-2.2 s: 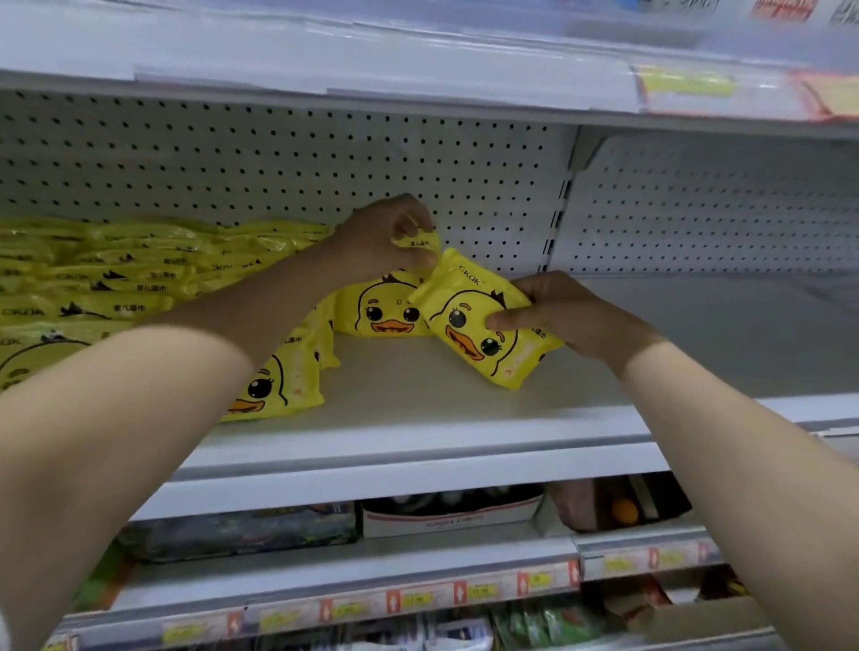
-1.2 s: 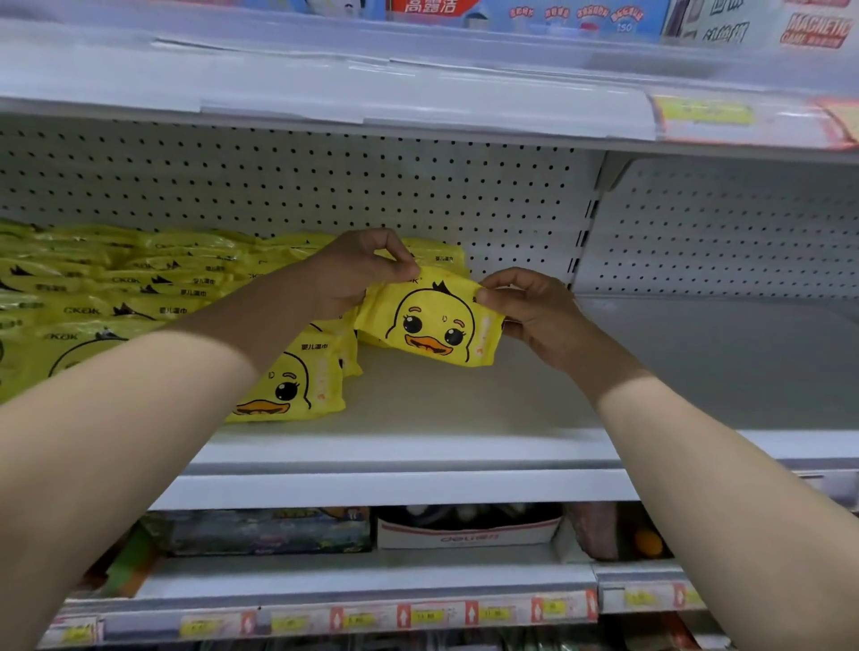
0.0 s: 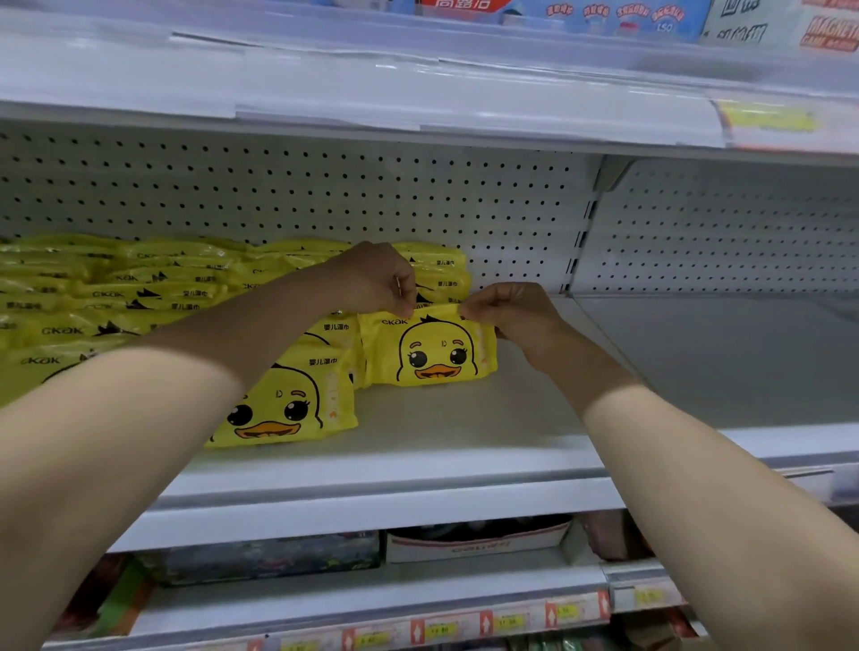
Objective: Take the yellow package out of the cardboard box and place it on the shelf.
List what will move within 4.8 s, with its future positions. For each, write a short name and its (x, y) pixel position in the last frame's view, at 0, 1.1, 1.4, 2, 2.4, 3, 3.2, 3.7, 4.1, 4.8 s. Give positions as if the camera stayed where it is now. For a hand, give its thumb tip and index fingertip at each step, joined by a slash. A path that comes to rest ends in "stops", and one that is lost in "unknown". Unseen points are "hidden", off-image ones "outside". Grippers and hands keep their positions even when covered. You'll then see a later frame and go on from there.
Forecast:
left hand: (411, 317)/(412, 308) (425, 341)/(417, 270) (392, 332)/(380, 255) outside outside outside outside outside outside outside
right hand: (461, 317)/(465, 309) (443, 343)/(478, 288) (442, 346)/(473, 275) outside/(58, 577) outside outside outside outside outside outside

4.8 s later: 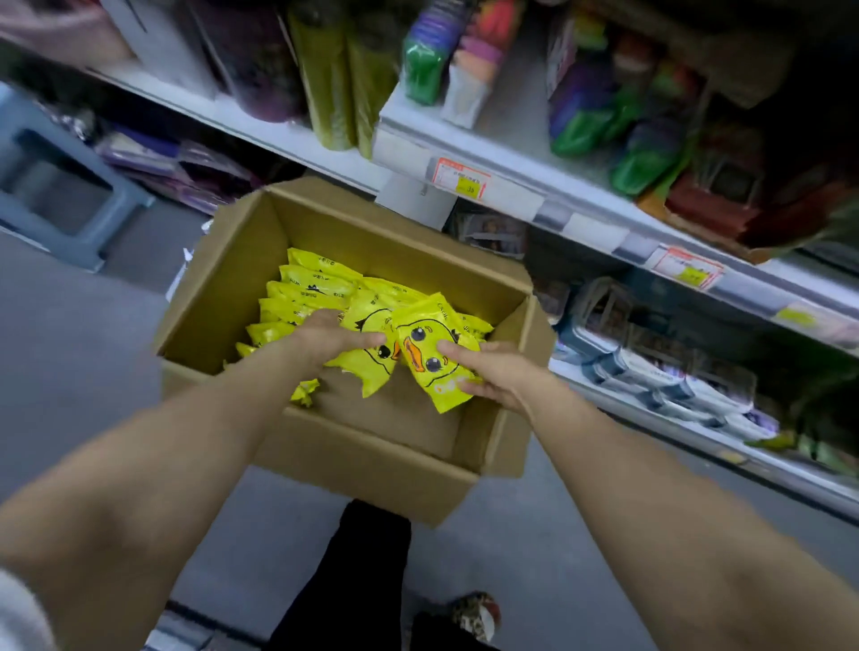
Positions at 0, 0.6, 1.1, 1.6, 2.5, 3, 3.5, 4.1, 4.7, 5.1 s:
yellow duck wipes pack: (366, 342) outside outside outside outside outside outside outside hidden hidden
yellow duck wipes pack: (436, 350) outside outside outside outside stops
left hand: (394, 331)/(347, 311) (827, 479)/(826, 440) outside outside outside outside outside outside outside outside
right hand: (435, 348)/(449, 350) outside outside outside outside outside outside outside outside outside

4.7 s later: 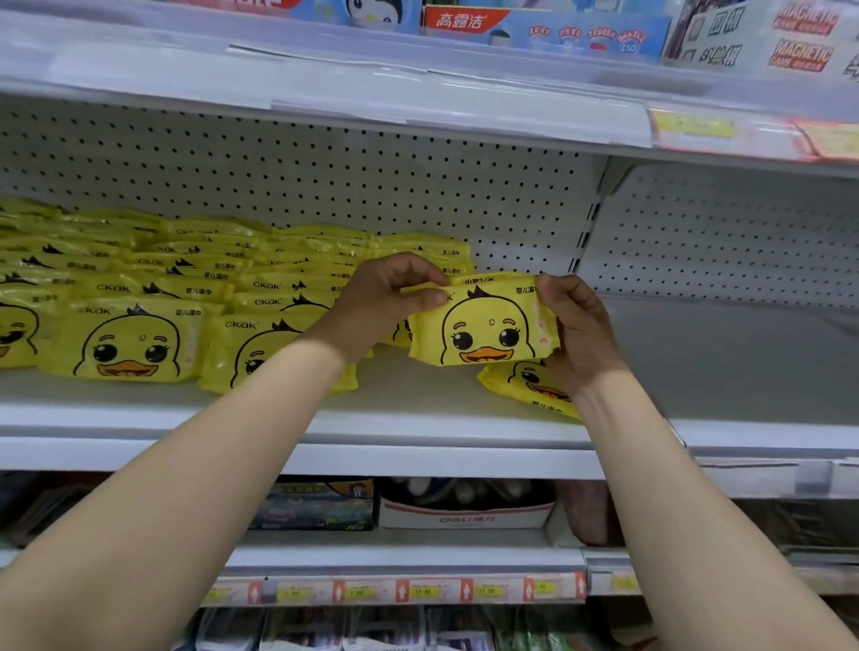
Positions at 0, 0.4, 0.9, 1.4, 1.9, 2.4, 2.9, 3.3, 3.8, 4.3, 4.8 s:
yellow duck wipes pack: (483, 321) (462, 327) (462, 319) (437, 312) (434, 315) (443, 326) (468, 335) stops
yellow duck wipes pack: (533, 384) (533, 384) (533, 384) (533, 384) (533, 384) (533, 384) (551, 395) (566, 388) (561, 385) (554, 380) (542, 383)
left hand: (440, 303)/(441, 287) (429, 294)/(429, 292) (447, 301)/(436, 288) (425, 294)/(417, 280) (438, 311)/(430, 284) (434, 345)/(440, 282) (543, 365)/(550, 330) (559, 356)/(561, 340) (533, 339)/(551, 334) (526, 348)/(525, 337) (521, 357)/(523, 343)
right hand: (535, 283)/(542, 289) (517, 299)/(522, 301) (499, 293)/(502, 293) (478, 280)/(483, 274) (463, 295)/(471, 290) (528, 298)/(535, 291) (569, 389)/(585, 379) (609, 364)/(621, 349) (621, 373)/(624, 360) (617, 365)/(621, 352) (604, 359)/(611, 353)

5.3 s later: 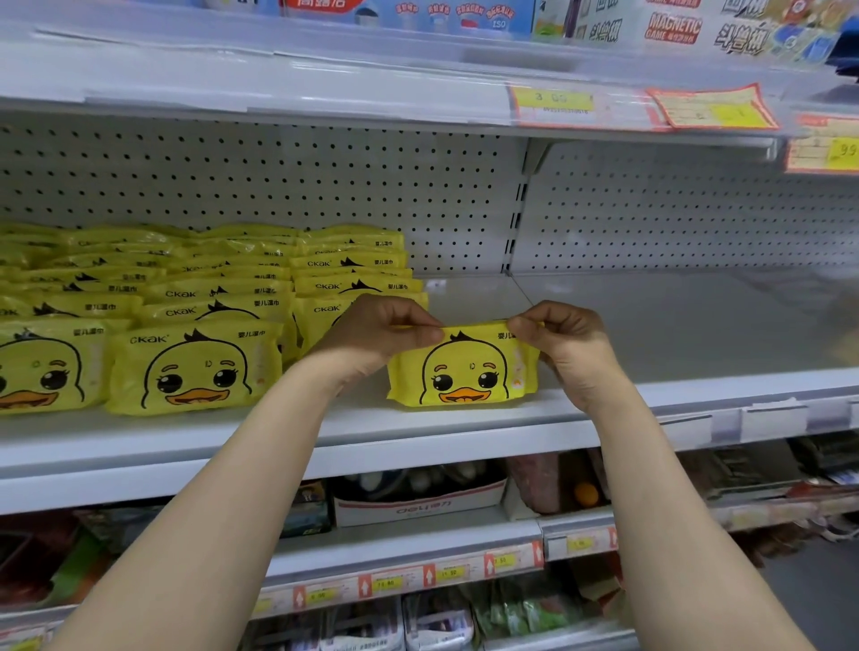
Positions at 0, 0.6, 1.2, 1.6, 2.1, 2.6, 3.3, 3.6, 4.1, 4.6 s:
yellow duck wipes pack: (463, 365) (392, 348) (378, 345) (395, 344) (398, 306) stops
left hand: (441, 336)/(441, 330) (366, 326)/(362, 315) (340, 328)/(332, 307) (339, 332)/(336, 297) (249, 360)/(249, 294) outside outside outside outside outside
right hand: (509, 329)/(510, 326) (430, 317)/(430, 309) (383, 346)/(393, 298) (384, 348)/(408, 289) (324, 389)/(366, 316) outside outside outside outside outside

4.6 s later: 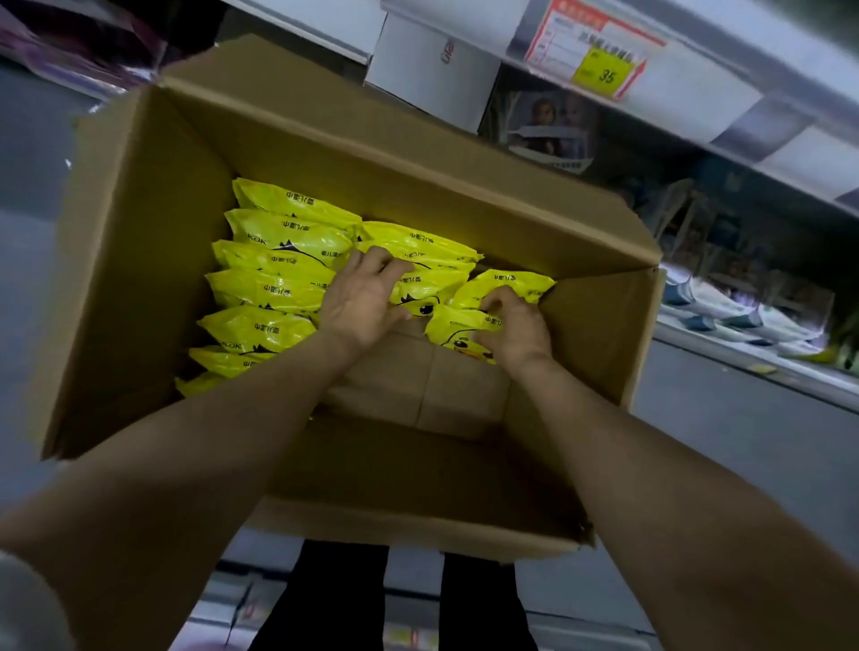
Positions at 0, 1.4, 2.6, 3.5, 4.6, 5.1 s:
yellow duck wipes pack: (416, 293) outside hidden hidden hidden hidden
yellow duck wipes pack: (466, 333) outside hidden hidden hidden hidden
left hand: (408, 311)/(408, 263) outside unknown
right hand: (469, 338)/(482, 313) outside unknown

